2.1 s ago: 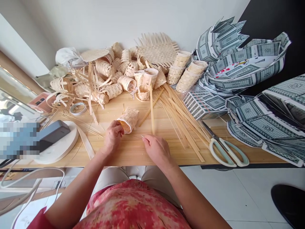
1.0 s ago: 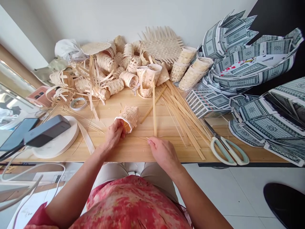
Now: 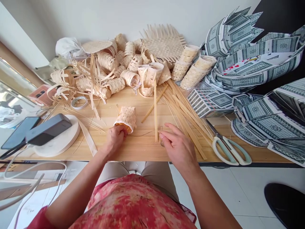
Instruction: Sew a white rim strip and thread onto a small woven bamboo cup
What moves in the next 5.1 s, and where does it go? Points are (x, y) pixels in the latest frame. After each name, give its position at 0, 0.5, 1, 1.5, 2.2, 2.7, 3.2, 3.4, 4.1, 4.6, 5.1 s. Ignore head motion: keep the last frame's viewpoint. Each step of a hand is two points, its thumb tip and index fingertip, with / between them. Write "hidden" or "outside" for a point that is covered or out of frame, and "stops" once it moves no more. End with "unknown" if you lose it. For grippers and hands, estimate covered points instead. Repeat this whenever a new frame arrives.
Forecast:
needle with brown thread: (161, 137) (157, 136) (157, 136) (158, 136) (158, 137) (158, 138) (155, 138) stops
left hand: (121, 133)/(126, 135) (120, 133)/(125, 133) (121, 135)/(124, 137) (121, 137)/(127, 141) (121, 131)/(124, 133) (119, 131)/(122, 132) (122, 132)/(125, 132) (120, 134)/(126, 135) (123, 134)/(128, 134) (130, 133)/(130, 136) (127, 132)/(130, 134)
right hand: (162, 134)/(156, 135) (128, 137)/(127, 144) (130, 134)/(126, 136) (132, 133)/(129, 137) (130, 132)/(128, 135) (128, 132)/(125, 135) (126, 132)/(123, 135) (127, 132)/(125, 134) (130, 133)/(129, 132) (135, 135)/(134, 135) (135, 134)/(135, 131)

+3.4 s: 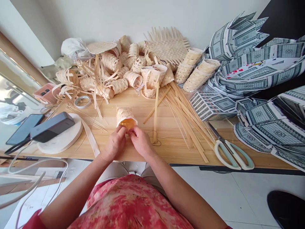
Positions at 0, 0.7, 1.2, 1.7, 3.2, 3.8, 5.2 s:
small woven bamboo cup with white rim: (126, 118) (129, 119) (134, 119) (132, 117) (137, 118) stops
left hand: (122, 134)/(128, 135) (125, 134)/(130, 134) (132, 134)/(132, 136) (129, 132)/(132, 134) (131, 131)/(133, 131) (131, 131)/(132, 130) (132, 127)/(135, 126)
right hand: (129, 132)/(127, 134) (132, 133)/(131, 132) (136, 135)/(136, 136) (137, 134)/(137, 132) (139, 134)/(137, 133) (139, 134)/(137, 133) (140, 137)/(134, 131)

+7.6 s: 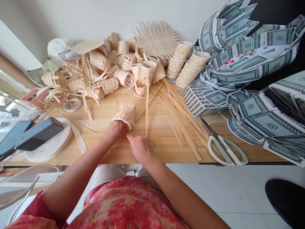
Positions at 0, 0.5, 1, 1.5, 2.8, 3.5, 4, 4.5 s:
needle with brown thread: (151, 142) (151, 142) (152, 142) (151, 143) (132, 131) (131, 133) (134, 145) (144, 150)
right hand: (134, 140)/(126, 130) (135, 141)/(125, 130) (132, 140)/(127, 137) (133, 139)/(126, 133) (134, 138)/(133, 139) (133, 138)/(133, 140) (137, 143)/(136, 150) (142, 164)/(145, 174)

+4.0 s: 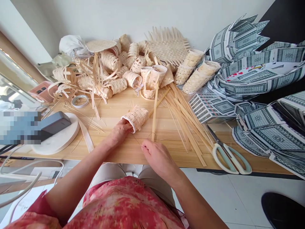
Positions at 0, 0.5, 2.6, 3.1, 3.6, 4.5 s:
scissors with white and green handles: (225, 151) (225, 151) (225, 151) (220, 149) (248, 174) (159, 160)
needle with brown thread: (141, 145) (152, 151) (144, 150) (137, 149) (131, 148) (132, 142)
left hand: (133, 129)/(140, 126) (133, 129)/(138, 128) (116, 149)/(116, 154) unknown
right hand: (144, 144)/(143, 150) (149, 165)/(152, 175) (180, 146)/(172, 137) (221, 153)/(224, 144) (259, 175)/(221, 148) (156, 150)/(151, 157)

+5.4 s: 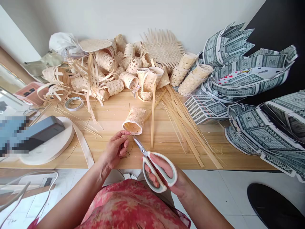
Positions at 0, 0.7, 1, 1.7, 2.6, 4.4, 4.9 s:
scissors with white and green handles: (153, 165) (148, 159) (148, 159) (221, 148) (251, 166) stops
needle with brown thread: (129, 147) (129, 147) (129, 147) (126, 137) (144, 144) (143, 133) (190, 142)
left hand: (130, 135)/(129, 134) (130, 137)/(130, 135) (130, 137)/(129, 135) (125, 135)/(126, 131) (138, 124)/(148, 123) unknown
right hand: (150, 155)/(145, 161) (146, 146)/(139, 155) (146, 146)/(140, 154) (220, 149)/(221, 145) (152, 143)/(142, 142) (280, 108)/(280, 115) outside

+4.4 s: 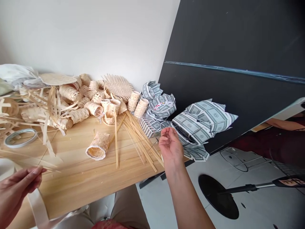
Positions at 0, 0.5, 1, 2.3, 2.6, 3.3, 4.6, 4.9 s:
needle with brown thread: (107, 156) (134, 153) (126, 172) (129, 160) (125, 165) (123, 163) (117, 174) (122, 171)
right hand: (168, 126)/(171, 130) (187, 135)/(191, 137) unknown

